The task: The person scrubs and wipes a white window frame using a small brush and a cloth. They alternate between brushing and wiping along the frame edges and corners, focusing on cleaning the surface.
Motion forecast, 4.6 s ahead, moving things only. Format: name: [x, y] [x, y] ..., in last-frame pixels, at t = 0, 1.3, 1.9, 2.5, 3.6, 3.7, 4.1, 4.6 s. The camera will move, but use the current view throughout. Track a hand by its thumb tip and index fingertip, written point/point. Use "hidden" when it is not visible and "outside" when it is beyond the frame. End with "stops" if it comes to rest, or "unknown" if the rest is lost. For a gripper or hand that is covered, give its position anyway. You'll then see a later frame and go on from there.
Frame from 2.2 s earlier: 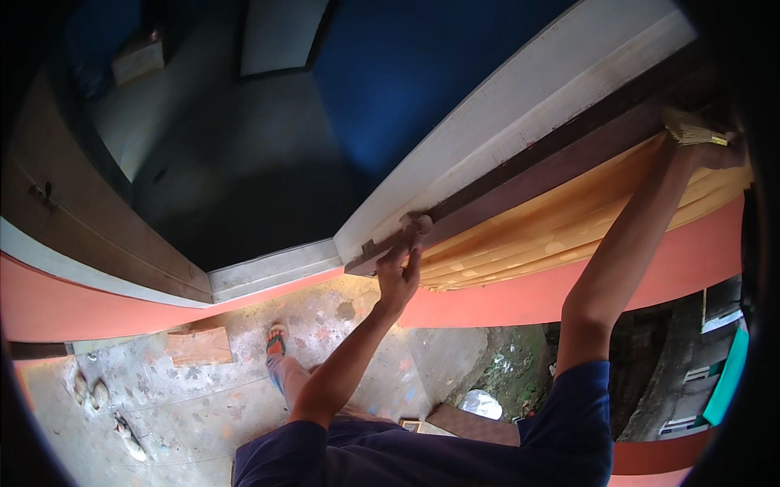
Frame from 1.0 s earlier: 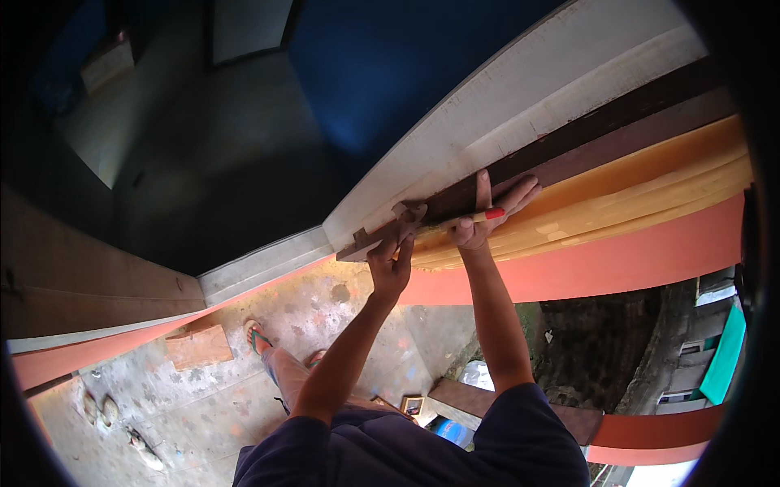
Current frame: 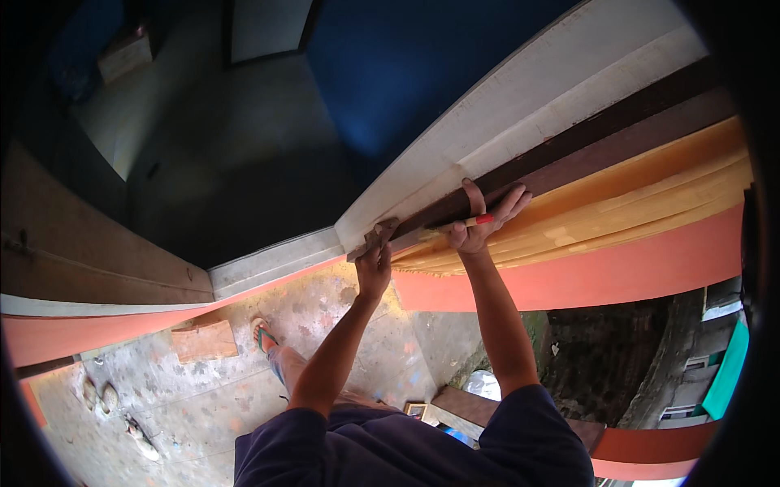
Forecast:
folded reddish-brown sandpaper: [385, 229] [381, 225] [413, 220] [420, 197] [372, 237] [380, 236] [367, 239] [371, 238]
left hand: [388, 245]/[388, 229] [384, 238]/[382, 224] [406, 242]/[403, 225] [412, 223]/[416, 204] [374, 250]/[375, 231] [387, 250]/[387, 233] [370, 253]/[369, 237] [374, 252]/[373, 239]

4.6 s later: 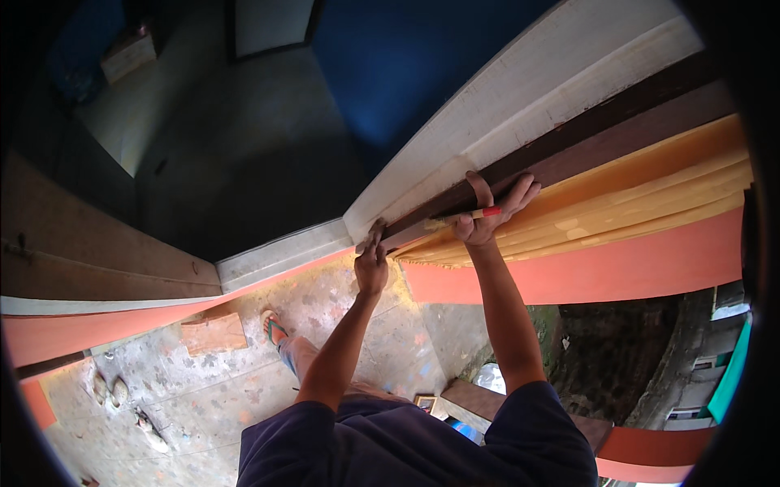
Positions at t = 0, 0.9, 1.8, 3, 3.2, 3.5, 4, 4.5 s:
folded reddish-brown sandpaper: [378, 229] [380, 233] [377, 239] [364, 235] [382, 225] [382, 219] [390, 215] [425, 194]
left hand: [381, 243]/[379, 230] [384, 245]/[382, 232] [376, 256]/[375, 242] [363, 243]/[363, 236] [382, 241]/[379, 221] [378, 241]/[377, 224] [386, 228]/[385, 216] [418, 215]/[423, 197]

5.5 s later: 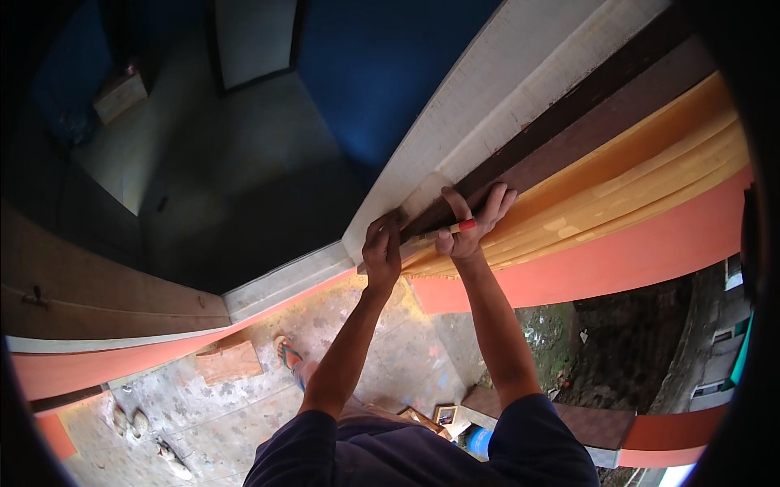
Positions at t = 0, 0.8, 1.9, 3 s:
paintbrush with red-tipped wooden handle: [441, 233] [445, 226] [453, 233] [442, 198]
folded reddish-brown sandpaper: [395, 219] [422, 188] [365, 251] [388, 203]
left hand: [396, 229]/[400, 213] [418, 207]/[423, 187] [366, 260]/[365, 248] [384, 220]/[384, 204]
right hand: [440, 236]/[449, 187] [445, 230]/[449, 182] [443, 246]/[448, 193] [463, 204]/[466, 162]

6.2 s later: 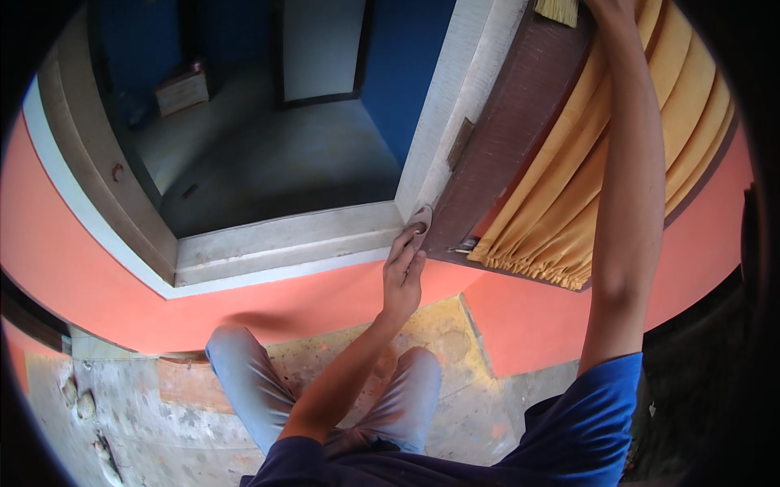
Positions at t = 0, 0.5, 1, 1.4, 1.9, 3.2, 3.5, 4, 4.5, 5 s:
paintbrush with red-tipped wooden handle: hidden hidden outside [494, 109] [474, 205] [486, 207] [503, 136] [401, 164] [393, 223] [413, 172]
folded reddish-brown sandpaper: [419, 224] [434, 200] [444, 165] [424, 200] [422, 206] [420, 226] [296, 199] [279, 198] [277, 192] [269, 192]
left hand: [424, 239]/[427, 225] [436, 230]/[436, 212] [456, 204]/[441, 175] [436, 230]/[430, 206] [427, 238]/[436, 216] [417, 247]/[413, 245] [302, 219]/[301, 226] [277, 217]/[273, 214] [275, 210]/[273, 219] [270, 209]/[268, 221]

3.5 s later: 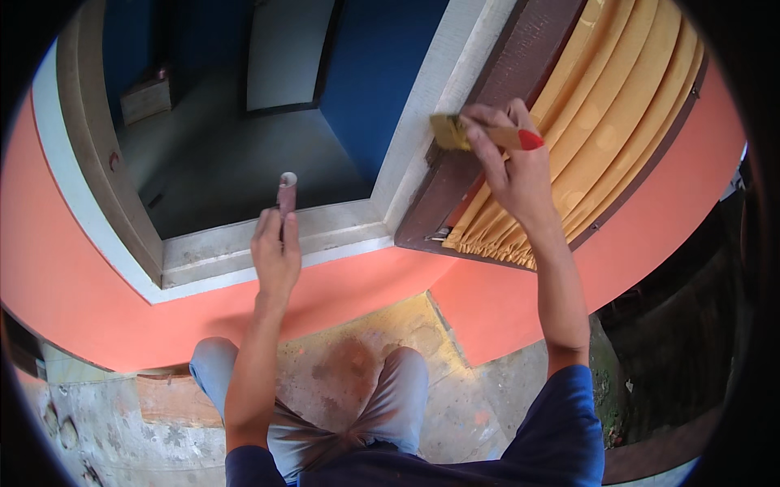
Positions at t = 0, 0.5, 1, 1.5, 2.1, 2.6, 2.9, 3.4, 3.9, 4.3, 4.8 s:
paintbrush with red-tipped wooden handle: [480, 135] [386, 162] [376, 218] [394, 171] [360, 157] [374, 183] [381, 187] [361, 240] [331, 259] [293, 282] [204, 273]
folded reddish-brown sandpaper: [286, 196] [266, 197] [264, 191] [255, 192] [259, 189] [256, 188] [255, 190] [255, 192] [299, 230] [290, 236] [340, 231]
left hand: [293, 215]/[291, 222] [266, 216]/[259, 213] [263, 209]/[259, 219] [257, 208]/[253, 221] [259, 205]/[256, 219] [258, 206]/[253, 218] [257, 205]/[253, 218] [257, 206]/[250, 221] [300, 235]/[306, 237] [288, 239]/[299, 240] [186, 244]/[201, 267]
right hand: [471, 136]/[468, 124] [393, 175]/[402, 172] [391, 216]/[393, 209] [392, 186]/[400, 182] [350, 163]/[358, 164] [369, 194]/[380, 187] [371, 203]/[379, 199] [361, 242]/[361, 234] [311, 266]/[310, 267] [341, 246]/[316, 238] [344, 242]/[340, 233]

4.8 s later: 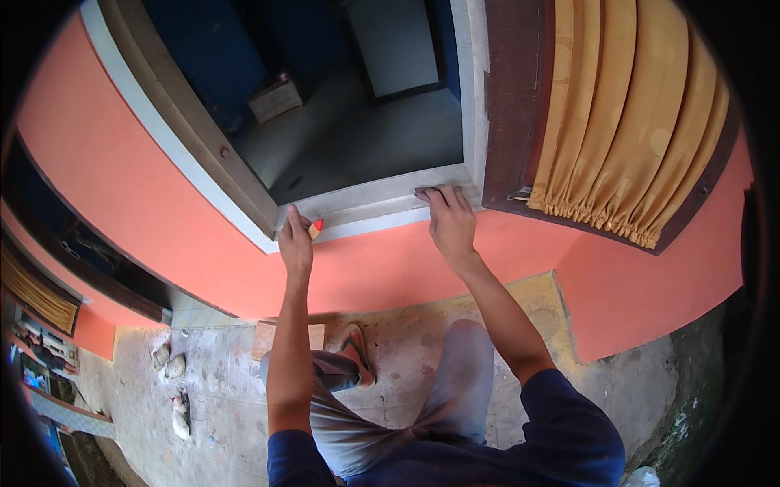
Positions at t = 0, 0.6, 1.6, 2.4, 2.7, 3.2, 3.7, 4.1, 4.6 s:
folded reddish-brown sandpaper: [429, 194] [431, 199] [371, 214] [426, 168] [418, 168] [447, 166] [438, 183] [426, 181] [420, 178]
left hand: [293, 207]/[309, 226] [327, 216]/[308, 221] [328, 220]/[315, 213] [314, 218]/[312, 219] [316, 217]/[315, 217] [317, 219]/[316, 216] [316, 217]/[314, 219] [315, 215]/[314, 216] [350, 237]/[320, 211]
right hand: [435, 204]/[429, 195] [438, 211]/[432, 202] [379, 230]/[373, 222] [404, 190]/[422, 166] [399, 190]/[429, 167] [426, 189]/[448, 163] [442, 205]/[429, 184] [433, 209]/[428, 194] [428, 212]/[408, 183]

